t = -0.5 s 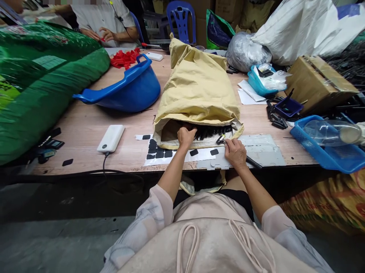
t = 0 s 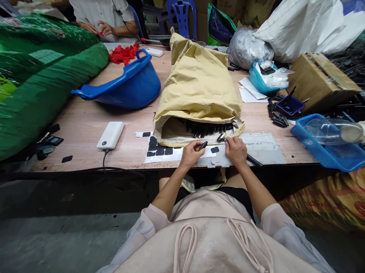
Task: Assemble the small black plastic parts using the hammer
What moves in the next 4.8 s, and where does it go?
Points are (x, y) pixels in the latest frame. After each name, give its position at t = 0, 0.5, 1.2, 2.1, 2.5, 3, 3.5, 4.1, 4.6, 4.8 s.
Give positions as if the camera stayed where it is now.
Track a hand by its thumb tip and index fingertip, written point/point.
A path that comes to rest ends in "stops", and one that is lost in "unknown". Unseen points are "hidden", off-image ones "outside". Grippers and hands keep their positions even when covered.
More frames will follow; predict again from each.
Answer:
small hammer with black handle: (240, 151) (240, 151) (229, 156) (228, 158) (241, 151) stops
slim black plastic part: (202, 146) (204, 149) (205, 147) (205, 147) (205, 148) (206, 149) (205, 147) (215, 170) hidden hidden
left hand: (203, 149)/(204, 145) (204, 152)/(206, 147) (206, 150)/(207, 146) (206, 150)/(208, 146) (206, 152)/(207, 146) (205, 151)/(207, 147) (206, 149)/(207, 146) (215, 171)/(218, 168) (208, 179)/(210, 175) (213, 177)/(216, 177)
right hand: (227, 143)/(225, 138) (227, 143)/(225, 138) (218, 147)/(215, 142) (219, 148)/(214, 143) (229, 142)/(225, 137) stops

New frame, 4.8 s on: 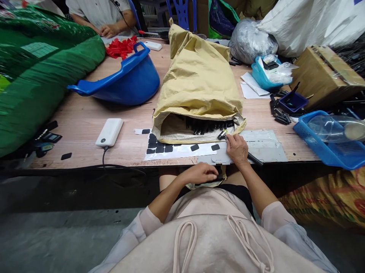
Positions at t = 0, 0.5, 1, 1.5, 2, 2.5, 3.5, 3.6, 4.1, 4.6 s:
small hammer with black handle: (241, 149) (241, 149) (242, 149) (242, 149) (229, 155) (225, 157) (241, 149) stops
slim black plastic part: hidden hidden (205, 145) (205, 146) (205, 145) (204, 145) (204, 146) (205, 145) (206, 153) hidden
left hand: (213, 174)/(217, 174) (197, 130)/(196, 131) (204, 147)/(204, 144) (205, 148)/(205, 145) (205, 148)/(206, 145) (205, 148)/(205, 145) (205, 149)/(205, 145) (205, 149)/(205, 145) (207, 155)/(207, 153) (205, 172)/(208, 172)
right hand: (228, 141)/(226, 135) (228, 141)/(226, 135) (228, 140)/(226, 135) (228, 140)/(227, 135) (218, 145)/(214, 140) (213, 148)/(208, 143) (229, 140)/(226, 135) stops

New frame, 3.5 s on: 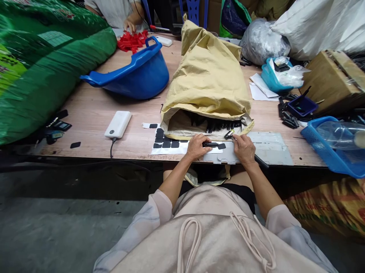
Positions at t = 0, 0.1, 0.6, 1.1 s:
left hand: (210, 148)/(211, 143) (211, 147)/(211, 144) (213, 154)/(212, 151) (209, 170)/(212, 171)

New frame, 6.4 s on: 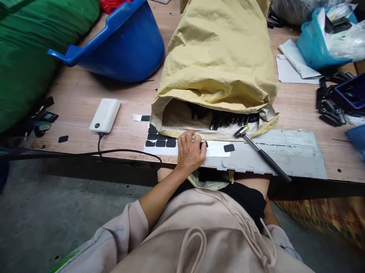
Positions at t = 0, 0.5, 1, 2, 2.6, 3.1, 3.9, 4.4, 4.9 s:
small hammer with black handle: (262, 153) (262, 153) (262, 153) (264, 158) (236, 167) (242, 167) (270, 154) stops
slim black plastic part: hidden hidden hidden (217, 143) (217, 143) (219, 143) (219, 143) (223, 185) hidden
left hand: (204, 144)/(201, 142) (203, 142)/(201, 142) (204, 119)/(202, 117) (217, 147)/(217, 142) (219, 146)/(218, 142) (219, 146)/(218, 142) (217, 145)/(217, 142) (220, 186)/(220, 180) unknown

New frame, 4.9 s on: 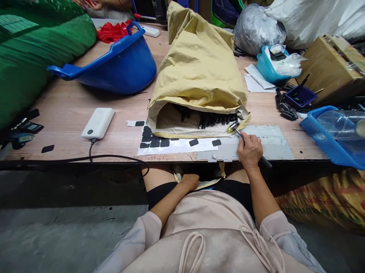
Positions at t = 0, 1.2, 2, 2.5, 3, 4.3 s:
small hammer with black handle: (251, 146) (251, 146) (229, 155) (226, 161) (230, 160) (244, 146)
slim black plastic part: hidden (204, 143) (204, 142) (202, 141) (204, 141) (212, 165)
right hand: (242, 140)/(241, 133) (242, 139)/(241, 133) (223, 149)/(218, 139) (216, 153)/(210, 144) (222, 152)/(216, 143) (234, 139)/(231, 132)

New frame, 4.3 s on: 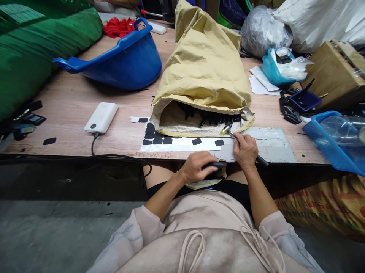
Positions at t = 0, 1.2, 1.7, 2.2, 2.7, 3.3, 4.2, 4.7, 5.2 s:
small hammer with black handle: (246, 147) (245, 147) (246, 148) (229, 157) (232, 156) (249, 146) stops
slim black plastic part: hidden (195, 121) (209, 142) (208, 141) (209, 141) (208, 142) (218, 178) hidden hidden
left hand: (216, 166)/(217, 162) (200, 123)/(197, 122) (210, 145)/(209, 141) (210, 144)/(209, 140) (209, 144)/(209, 141) (208, 145)/(208, 141) (217, 179)/(218, 176) (214, 181)/(217, 181) unknown
right hand: (237, 140)/(234, 133) (236, 140)/(233, 134) (237, 140)/(234, 133) (224, 148)/(219, 139) (226, 150)/(220, 141) (239, 139)/(235, 132) stops

